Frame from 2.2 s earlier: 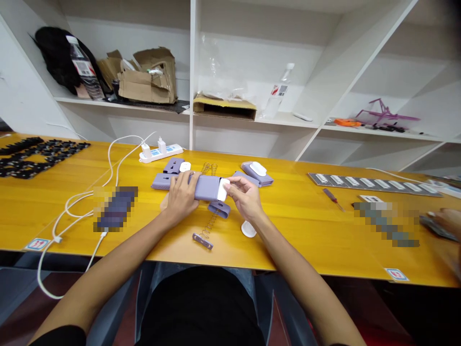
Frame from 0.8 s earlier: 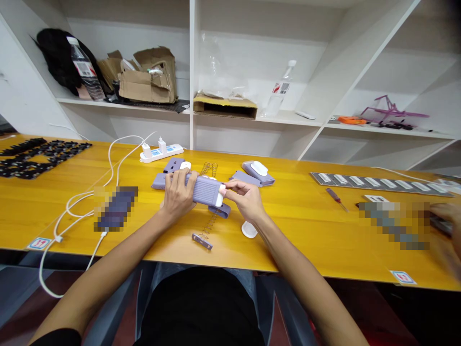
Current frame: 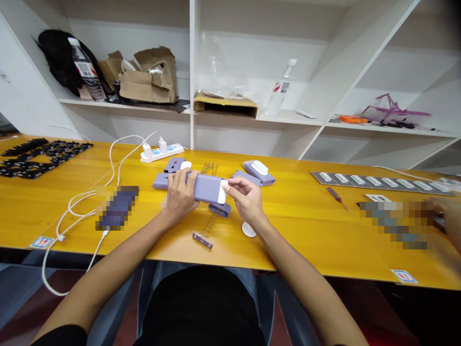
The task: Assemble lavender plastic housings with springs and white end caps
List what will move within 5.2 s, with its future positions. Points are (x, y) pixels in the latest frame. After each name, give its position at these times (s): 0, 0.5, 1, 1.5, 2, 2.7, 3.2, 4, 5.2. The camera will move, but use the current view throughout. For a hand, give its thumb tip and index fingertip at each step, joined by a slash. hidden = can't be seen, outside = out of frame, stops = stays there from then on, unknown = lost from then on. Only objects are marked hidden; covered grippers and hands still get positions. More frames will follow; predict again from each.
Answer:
lavender housing with white roller end: (205, 188) (208, 190) (202, 182) (226, 184) (225, 186) (223, 189) (225, 190) (241, 175) (221, 203)
translucent end cap: hidden hidden hidden hidden hidden (211, 185) (214, 187) (236, 175) hidden
left hand: (194, 191)/(198, 172) (197, 194)/(204, 175) (204, 192)/(201, 173) (203, 197)/(198, 181) (189, 186)/(183, 183) (212, 192)/(209, 173) (215, 199)/(214, 171) (219, 201)/(217, 176) (219, 209)/(228, 187)
right hand: (224, 186)/(227, 184) (220, 189)/(223, 179) (226, 188)/(227, 173) (220, 191)/(238, 167) (216, 193)/(233, 172) (218, 197)/(219, 173) (216, 196)/(221, 171) (226, 183)/(241, 158) (228, 176)/(222, 188)

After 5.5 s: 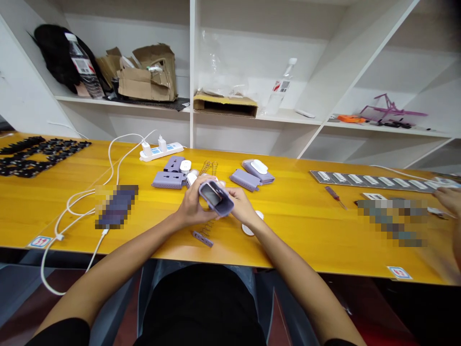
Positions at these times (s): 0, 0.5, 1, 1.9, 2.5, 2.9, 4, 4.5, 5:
lavender housing with white roller end: (215, 198) (205, 179) (206, 179) (209, 182) (213, 188) (213, 187) (209, 184) stops
lavender end cap with spring and plate: hidden (220, 207) (221, 203) (249, 185) (274, 168) (273, 169) (276, 168) stops
left hand: (221, 208)/(215, 182) (213, 192)/(199, 172) (213, 192)/(199, 173) (210, 195)/(205, 173) (208, 200)/(210, 175) (207, 199)/(209, 176) (203, 196)/(202, 174) stops
right hand: (217, 184)/(221, 203) (222, 199)/(223, 196) (216, 204)/(223, 205) unknown

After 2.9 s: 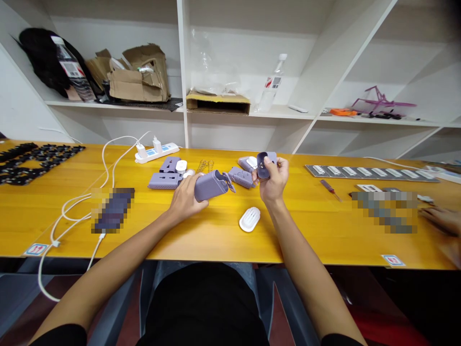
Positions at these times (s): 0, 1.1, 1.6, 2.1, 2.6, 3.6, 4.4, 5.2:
lavender end cap with spring and plate: (266, 165) (269, 164) (269, 164) (270, 163) (263, 165) (233, 175) stops
right hand: (267, 157)/(274, 164) (259, 161)/(276, 165) (260, 159)/(276, 165) (260, 160)/(277, 166) (252, 165)/(269, 167) (230, 175)/(240, 175) (236, 171)/(240, 173) (223, 183)/(228, 164)

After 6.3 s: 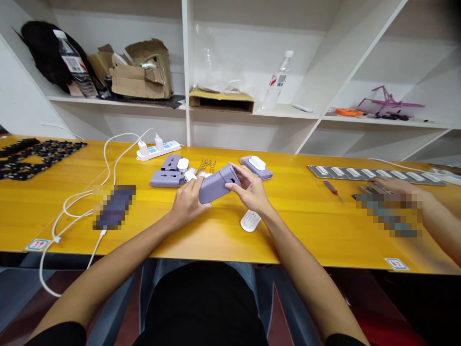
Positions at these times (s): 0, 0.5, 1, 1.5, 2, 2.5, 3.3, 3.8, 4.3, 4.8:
lavender end cap with spring and plate: (230, 176) (228, 176) (227, 174) (226, 176) (232, 173) (224, 183) hidden hidden hidden (206, 203)
white oval plastic cover: (251, 220) (251, 220) (251, 220) (251, 220) (251, 220) (251, 220) (251, 220) (236, 213) (228, 193) (230, 194)
translucent end cap: hidden hidden hidden hidden (207, 192) (194, 185) (211, 185) (210, 184) (211, 181) (204, 178)
left hand: (205, 200)/(205, 177) (206, 200)/(206, 175) (207, 199)/(204, 174) (209, 200)/(206, 174) (219, 200)/(211, 172) (218, 197)/(191, 164) (219, 206)/(209, 170) (220, 206)/(209, 172) (215, 201)/(208, 168) (204, 194)/(205, 175)
right hand: (225, 183)/(226, 164) (224, 181)/(223, 162) (227, 178)/(223, 163) (216, 189)/(222, 163) (229, 174)/(231, 172) (220, 180)/(221, 187) (222, 189)/(227, 201) (244, 208)/(240, 210) (229, 188)/(230, 188) (232, 183)/(239, 190)

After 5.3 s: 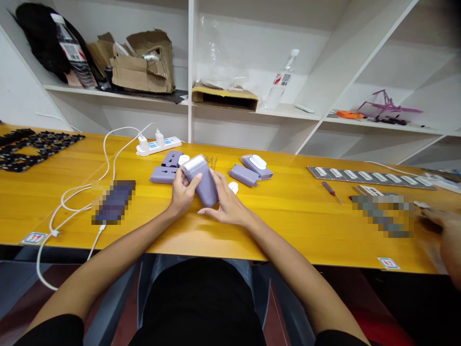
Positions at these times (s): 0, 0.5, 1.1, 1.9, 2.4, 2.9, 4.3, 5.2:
lavender housing with white roller end: (202, 183) (236, 163) (243, 167) (244, 166) (246, 169) (244, 171) (240, 161) (197, 181)
lavender end cap with spring and plate: (210, 198) (243, 176) hidden hidden hidden hidden (252, 172) (210, 198)
white oval plastic cover: (233, 188) (233, 188) (233, 188) (233, 188) (233, 188) (233, 188) (233, 188) (225, 204)
translucent end cap: (194, 165) (228, 148) (234, 158) (237, 155) hidden hidden (227, 149) (184, 165)
left hand: (201, 174)/(194, 166) (217, 190)/(210, 172) (216, 193)/(215, 187) (214, 191)/(214, 185) (213, 190)/(214, 185) (212, 188)/(212, 183) (211, 186)/(210, 181) (210, 181)/(206, 178)
right hand: (200, 212)/(210, 169) (232, 179)/(243, 155) (243, 178)/(249, 162) (243, 172)/(248, 163) (243, 178)/(252, 166) (242, 179)/(249, 171) (252, 165)/(245, 163) (220, 207)/(222, 197)

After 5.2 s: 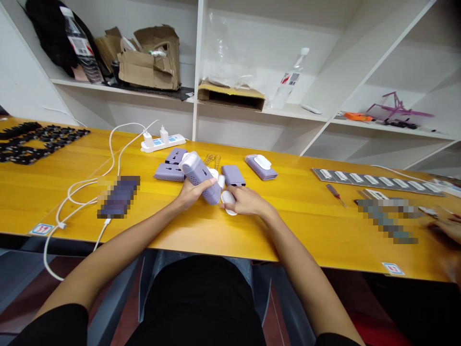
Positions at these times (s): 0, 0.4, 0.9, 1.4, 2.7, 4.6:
lavender housing with white roller end: (202, 179) (203, 179) (205, 183) (205, 184) (209, 186) (219, 196)
lavender end cap with spring and plate: (214, 196) (214, 197) (215, 201) (215, 202) (217, 207) (220, 220)
white oval plastic cover: (228, 203) (233, 186) (228, 186) (224, 189) (223, 189) (231, 193)
translucent end cap: (189, 162) (190, 162) (195, 167) (196, 165) (202, 168) (219, 173)
left hand: (214, 179)/(210, 176) (216, 179)/(212, 175) (221, 186)/(217, 174) (219, 185)/(217, 173) (215, 189)/(226, 180) unknown
right hand: (223, 205)/(226, 196) (232, 187)/(231, 179) (228, 179)/(224, 176) (226, 181)/(217, 176) (222, 189)/(216, 175) (232, 186)/(232, 193)

